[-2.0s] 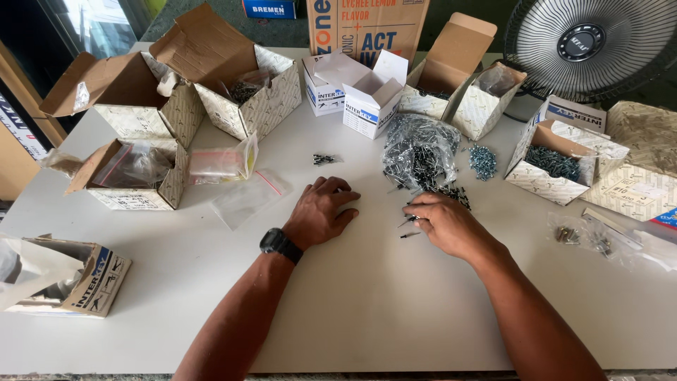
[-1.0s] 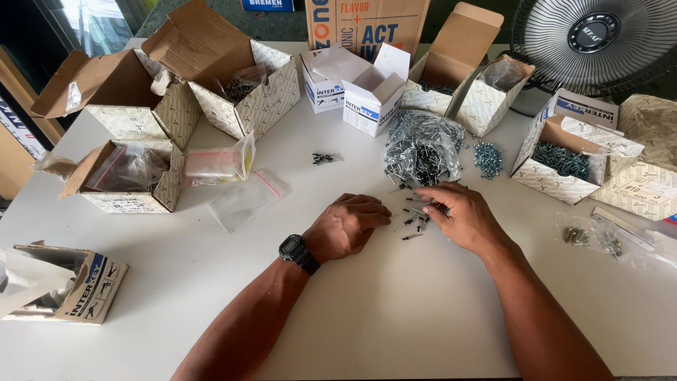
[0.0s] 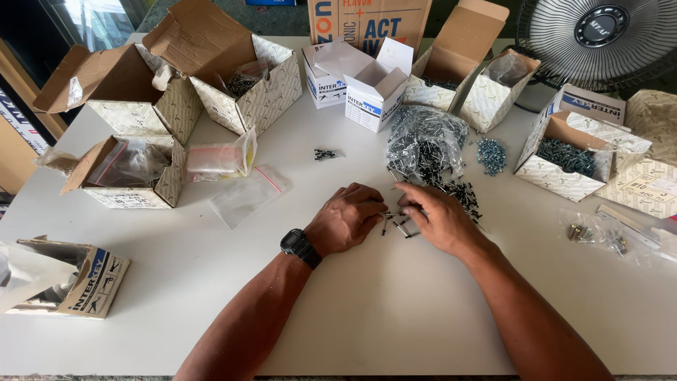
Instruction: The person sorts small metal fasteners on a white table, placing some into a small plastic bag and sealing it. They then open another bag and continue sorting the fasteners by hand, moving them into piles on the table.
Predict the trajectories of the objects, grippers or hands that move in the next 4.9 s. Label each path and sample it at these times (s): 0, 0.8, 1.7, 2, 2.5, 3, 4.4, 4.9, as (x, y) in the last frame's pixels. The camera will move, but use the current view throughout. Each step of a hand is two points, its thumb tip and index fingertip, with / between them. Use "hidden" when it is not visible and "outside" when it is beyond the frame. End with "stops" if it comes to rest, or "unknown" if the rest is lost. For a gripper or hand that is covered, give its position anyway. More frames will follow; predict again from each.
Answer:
small bunch of black rivets: (396, 222) (401, 222) (386, 221) (385, 222) (384, 223) (382, 220) (382, 224) (379, 226)
left hand: (383, 218)/(386, 213) (394, 225)/(401, 198) (386, 239)/(391, 212) (379, 229)/(385, 213) (391, 242)/(388, 208) (388, 241)/(389, 211) (371, 229)/(376, 221) (374, 225)/(376, 221)
right hand: (408, 208)/(396, 184) (416, 218)/(406, 213) (404, 228)/(404, 222) (412, 224)/(411, 222) (413, 220)/(413, 220) (421, 214)/(423, 215) (400, 230)/(397, 219) (396, 231)/(396, 228)

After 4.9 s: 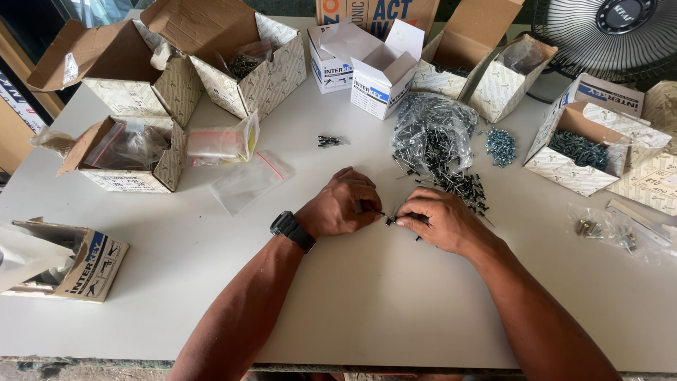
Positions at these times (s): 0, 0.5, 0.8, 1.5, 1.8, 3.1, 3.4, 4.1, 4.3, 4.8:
left hand: (378, 215)/(380, 211) (382, 220)/(386, 203) (393, 227)/(390, 205) (388, 220)/(391, 208) (388, 220)/(391, 207) (388, 224)/(390, 206) (386, 223)/(390, 207) (380, 219)/(388, 203) (372, 206)/(387, 196) (371, 203)/(385, 194)
right hand: (400, 222)/(401, 218) (432, 198)/(425, 193) (447, 209)/(438, 202) (454, 213)/(446, 202) (444, 215)/(439, 205) (426, 220)/(419, 212) (420, 216)/(414, 213) (421, 234)/(419, 224) (419, 222)/(410, 216) (406, 229)/(399, 221)

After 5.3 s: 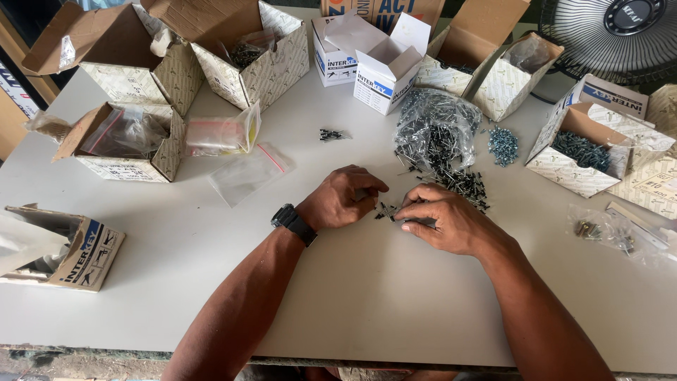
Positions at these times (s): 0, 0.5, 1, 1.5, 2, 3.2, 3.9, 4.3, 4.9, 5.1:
small clear zip bag with red strip: (248, 175) (248, 175) (248, 175) (248, 175) (248, 175) (248, 175) (248, 175) (248, 175) (248, 175) (266, 178)
small bunch of black rivets: (386, 212) (385, 211) (384, 211) (388, 214) (384, 215) (323, 175) (298, 145) stops
left hand: (373, 200)/(387, 191) (374, 201)/(386, 191) (382, 227)/(388, 202) (384, 217)/(383, 210) (379, 230)/(383, 201) (289, 146)/(286, 142) (272, 138)/(281, 132) (268, 136)/(276, 128) (376, 193)/(371, 195) (323, 165)/(317, 153)
right hand: (406, 229)/(400, 222) (408, 230)/(398, 215) (422, 225)/(412, 206) (397, 220)/(390, 203) (409, 229)/(402, 197) (326, 180)/(327, 168) (296, 150)/(300, 138) (328, 141)/(326, 135) (391, 230)/(384, 223) (397, 233)/(390, 228)

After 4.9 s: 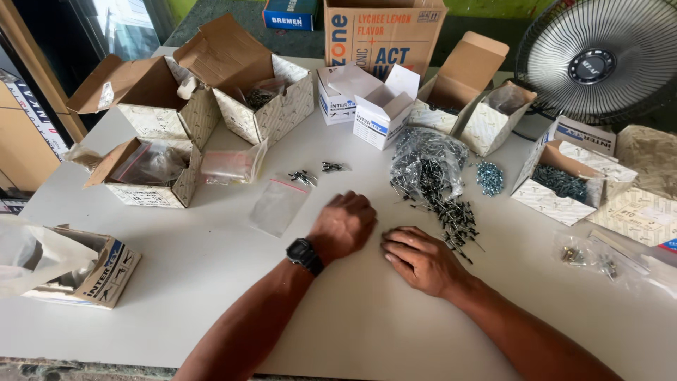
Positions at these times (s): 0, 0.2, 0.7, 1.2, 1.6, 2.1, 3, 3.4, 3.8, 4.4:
small clear zip bag with red strip: (279, 206) (276, 208) (241, 226) (237, 236) stops
left hand: (374, 221)/(370, 223) (327, 196)/(322, 186) (279, 210)/(275, 215) (360, 237)/(351, 226) (384, 227)/(384, 211) (384, 227)/(388, 216) (389, 244)/(400, 234) (390, 240)/(389, 236) stops
right hand: (387, 253)/(381, 248) (393, 257)/(387, 252) (459, 220)/(457, 204) (466, 220)/(461, 213) (440, 229)/(432, 221) (453, 228)/(448, 218) (433, 229)/(429, 217) (432, 230)/(428, 219) (426, 225)/(424, 215) unknown

